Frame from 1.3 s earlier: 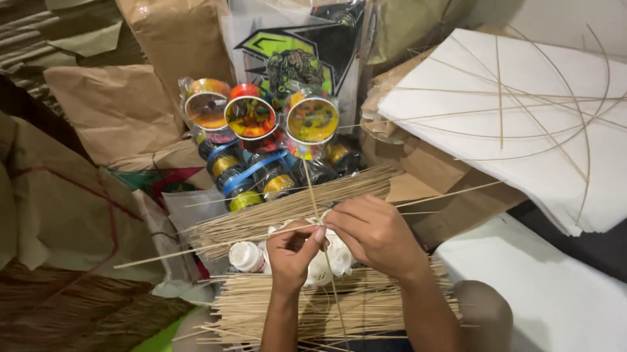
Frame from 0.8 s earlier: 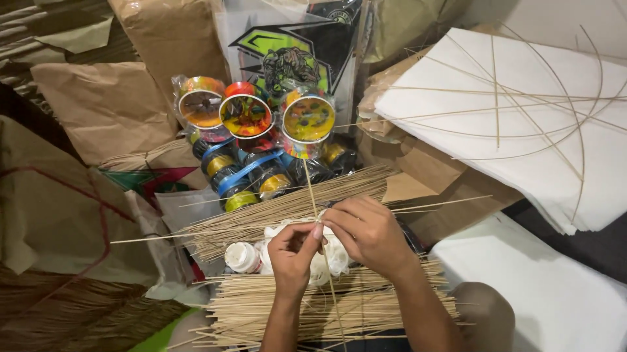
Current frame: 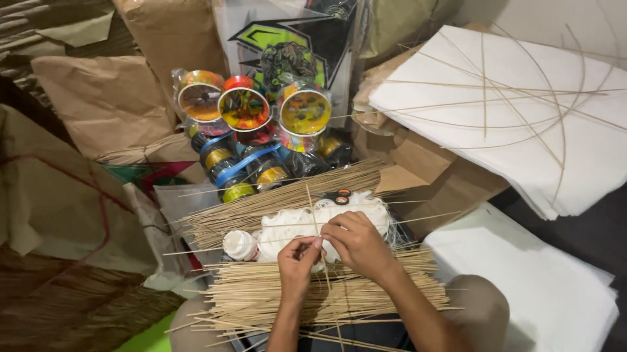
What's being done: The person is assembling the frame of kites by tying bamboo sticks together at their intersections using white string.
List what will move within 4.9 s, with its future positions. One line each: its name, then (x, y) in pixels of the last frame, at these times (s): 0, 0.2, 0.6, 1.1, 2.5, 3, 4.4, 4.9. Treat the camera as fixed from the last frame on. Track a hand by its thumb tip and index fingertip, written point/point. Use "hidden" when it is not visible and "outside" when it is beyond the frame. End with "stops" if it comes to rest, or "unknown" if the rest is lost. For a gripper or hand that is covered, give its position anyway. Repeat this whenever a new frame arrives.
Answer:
crossed bamboo stick kite frame: (319, 238) (315, 240) (319, 243) (321, 245) (325, 237) (328, 235) (323, 229) (315, 219)
left hand: (320, 242)/(319, 240) (316, 244)/(316, 243) (319, 247)/(319, 244) (321, 250)/(323, 249) (313, 245)/(319, 247) (334, 254)/(339, 257) (332, 240)/(333, 241) (312, 231)/(315, 230)
right hand: (326, 236)/(323, 234) (323, 238)/(319, 238) (324, 238)/(322, 239) (329, 241)/(324, 240) (336, 238)/(333, 235) (340, 236)/(336, 233) (321, 233)/(318, 236) (342, 231)/(335, 230)

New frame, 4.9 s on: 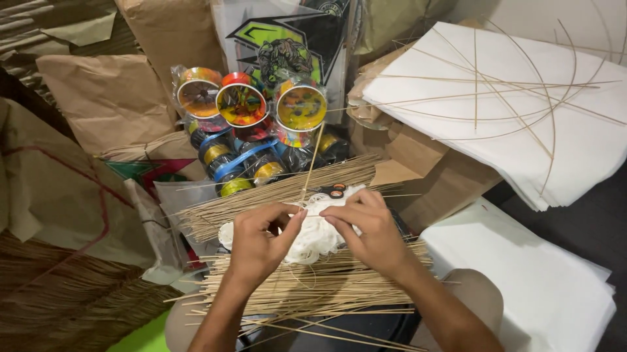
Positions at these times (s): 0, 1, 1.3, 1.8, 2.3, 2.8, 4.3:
crossed bamboo stick kite frame: (304, 203) (315, 217) (313, 225) (316, 235) (307, 230) (285, 218) (311, 233)
left hand: (301, 214)/(303, 213) (297, 231)/(301, 229) (293, 237)/(297, 237) (300, 246)/(298, 247) (288, 240)/(288, 243) (257, 221)/(262, 222) (295, 243)/(291, 248)
right hand: (330, 215)/(323, 214) (340, 217)/(332, 221) (347, 209)/(340, 213) (346, 214)/(340, 216) (357, 206)/(355, 205) (374, 203)/(368, 205) (314, 211)/(311, 220)

